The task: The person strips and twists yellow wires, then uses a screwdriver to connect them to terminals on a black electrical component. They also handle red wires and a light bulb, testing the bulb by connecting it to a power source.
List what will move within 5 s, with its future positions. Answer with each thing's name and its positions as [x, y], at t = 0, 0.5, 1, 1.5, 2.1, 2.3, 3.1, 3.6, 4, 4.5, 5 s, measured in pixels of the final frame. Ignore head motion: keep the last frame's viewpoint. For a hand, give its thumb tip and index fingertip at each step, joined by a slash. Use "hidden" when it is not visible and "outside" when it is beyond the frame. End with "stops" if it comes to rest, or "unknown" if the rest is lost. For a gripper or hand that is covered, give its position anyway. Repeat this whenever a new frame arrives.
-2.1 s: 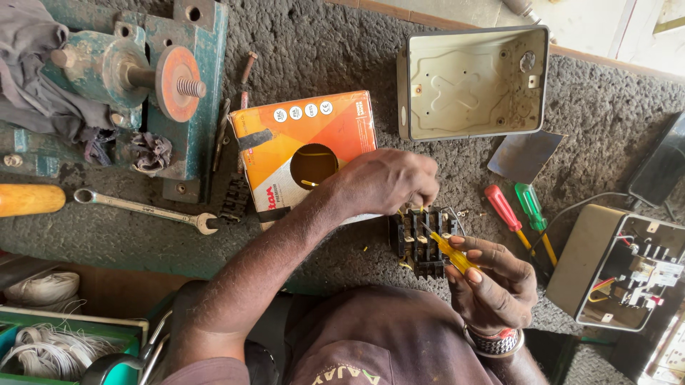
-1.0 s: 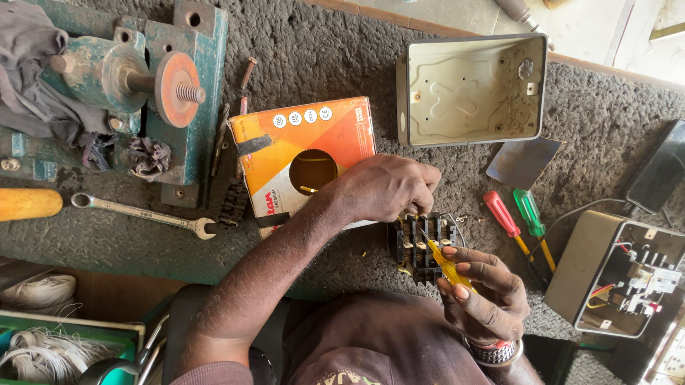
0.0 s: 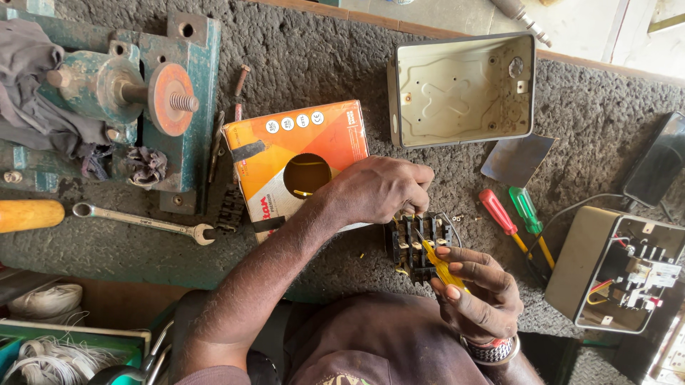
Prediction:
yellow screwdriver: [441, 266] [442, 266] [442, 264] [441, 263] [447, 265] [443, 273] [442, 258] [447, 254] [451, 250] [442, 261] [436, 254]
right hand: [428, 281]/[445, 288] [428, 282]/[445, 287] [432, 277]/[456, 284] [437, 279]/[454, 276] [435, 275]/[467, 289] [437, 263]/[456, 270] [440, 253]/[458, 270] [458, 270]/[425, 260] [468, 239]/[434, 235] [447, 266]/[432, 261] [437, 248]/[431, 241]

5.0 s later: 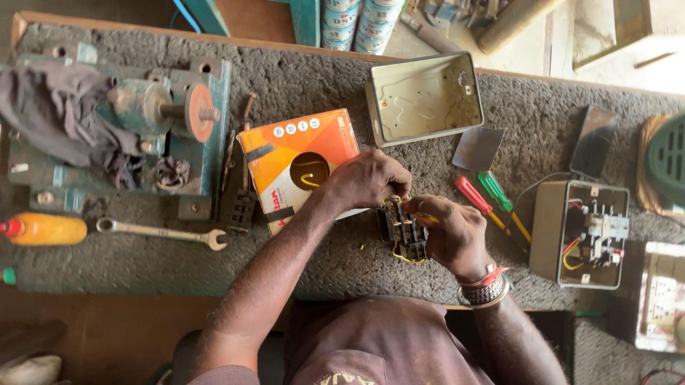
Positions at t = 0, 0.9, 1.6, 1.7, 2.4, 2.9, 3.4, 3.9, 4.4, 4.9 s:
yellow screwdriver: [427, 219] [425, 235] [438, 234] [433, 233] [434, 235] [431, 234] [478, 233] [431, 210] [424, 211] [412, 197]
left hand: [397, 191]/[402, 192] [392, 200]/[400, 201] [389, 197]/[396, 204] [389, 194]/[394, 201] [387, 199]/[392, 203] [392, 193]/[393, 198] [390, 202]/[390, 203] [395, 200]/[398, 205] [389, 199]/[390, 207] [387, 200]/[390, 210]
right hand: [428, 217]/[421, 204] [413, 224]/[420, 211] [419, 219]/[432, 207] [421, 219]/[435, 207] [417, 222]/[430, 214] [416, 221]/[428, 214] [470, 230]/[476, 217] [432, 212]/[444, 204] [420, 210]/[430, 200] [430, 229]/[423, 212]

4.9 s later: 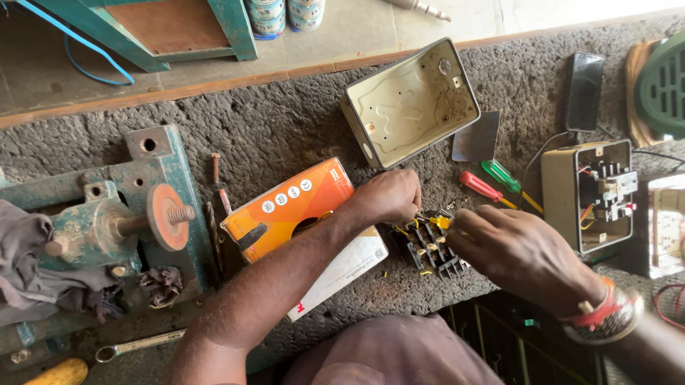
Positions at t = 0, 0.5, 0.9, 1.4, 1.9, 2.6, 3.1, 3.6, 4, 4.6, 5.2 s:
yellow screwdriver: [440, 222] [435, 220] [451, 228] [437, 225] [437, 224] [436, 223] [443, 213] [451, 204] [457, 197] [480, 205] [498, 207]
black contactor with yellow wires: [429, 245] [425, 245] [430, 246] [425, 246] [427, 246] [419, 244] [420, 244] [422, 242] [426, 241] [445, 254] [419, 243]
left hand: [399, 210]/[405, 220] [404, 206]/[408, 208] [407, 208]/[409, 204] [402, 212]/[402, 217] [404, 205]/[407, 203] [406, 205]/[404, 208] [408, 210]/[414, 214] [404, 206]/[403, 215] [405, 208]/[418, 203] [429, 217]/[437, 208] [411, 197]/[416, 198]
right hand: [469, 254]/[457, 238] [460, 242]/[447, 237] [463, 248]/[442, 230] [452, 241]/[452, 238] [440, 224]/[446, 221] [440, 235]/[440, 226] [439, 230]/[437, 218] [433, 218]/[435, 217] [473, 216]/[469, 195] [484, 224]/[484, 213] [450, 235]/[452, 229]

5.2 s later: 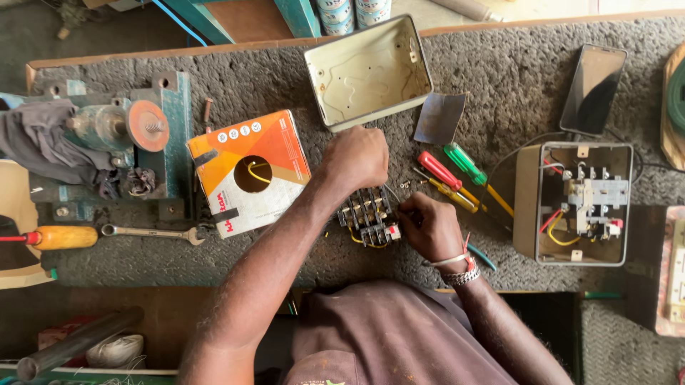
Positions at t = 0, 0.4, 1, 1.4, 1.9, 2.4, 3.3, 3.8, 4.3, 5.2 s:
left hand: [369, 169]/[376, 173] [370, 168]/[369, 169] [365, 172]/[365, 175] [368, 176]/[366, 173] [368, 174]/[368, 169] [366, 173]/[366, 172] [368, 181]/[369, 169] [347, 244]/[336, 221] [353, 240]/[336, 214] [350, 214]/[349, 201]
right hand: [400, 214]/[404, 209] [400, 212]/[398, 204] [390, 202]/[386, 198] [414, 210]/[401, 188] [401, 225]/[393, 212] [407, 219]/[384, 194] [407, 242]/[403, 225] [408, 242]/[396, 227] [411, 247]/[399, 228] [403, 206]/[397, 179]

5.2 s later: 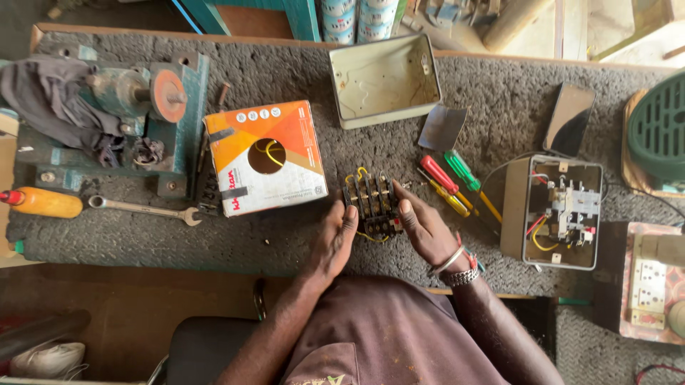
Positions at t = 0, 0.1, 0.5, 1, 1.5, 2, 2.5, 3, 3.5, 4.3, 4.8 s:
black contactor with yellow wires: [374, 205] [373, 204] [477, 192] [497, 182] [381, 191] [379, 197] [368, 199] stops
left hand: [351, 209]/[347, 200] [352, 204]/[339, 192] [407, 363]/[374, 185] [385, 350]/[370, 192] [338, 196]/[348, 172] [341, 205]/[347, 183] [343, 223]/[336, 197] [365, 311]/[402, 259] outside outside outside
right hand: [406, 201]/[398, 180] [412, 199]/[396, 181] [600, 334]/[525, 136] outside/[585, 103] [446, 191]/[405, 174] [438, 206]/[406, 184] [401, 237]/[421, 205] [482, 378]/[500, 373] outside outside outside

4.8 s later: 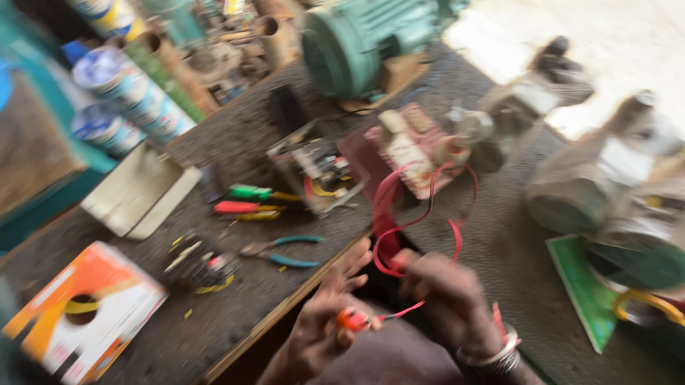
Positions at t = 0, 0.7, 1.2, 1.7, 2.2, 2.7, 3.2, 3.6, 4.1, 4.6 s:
red wire lead with orange plug: [394, 262] [263, 331] [285, 344] [331, 254] [355, 241] [352, 243] [322, 255] [326, 249] [324, 249] [333, 250]
left hand: [347, 336]/[363, 320] [200, 382]/[238, 338] [228, 328]/[219, 302] [244, 300]/[256, 300] [252, 301]/[263, 301] [251, 303]/[262, 304] [247, 298]/[259, 299] [257, 298]/[263, 302] [253, 295]/[258, 297] [254, 296]/[261, 295]
right hand: [415, 294]/[401, 262] [229, 368]/[222, 340] [295, 331]/[290, 325] [437, 143]/[442, 144] [421, 95]/[432, 94] [409, 106]/[424, 101] [377, 140]/[375, 146] [258, 288]/[256, 293] [256, 281]/[258, 290] [469, 153]/[481, 113]

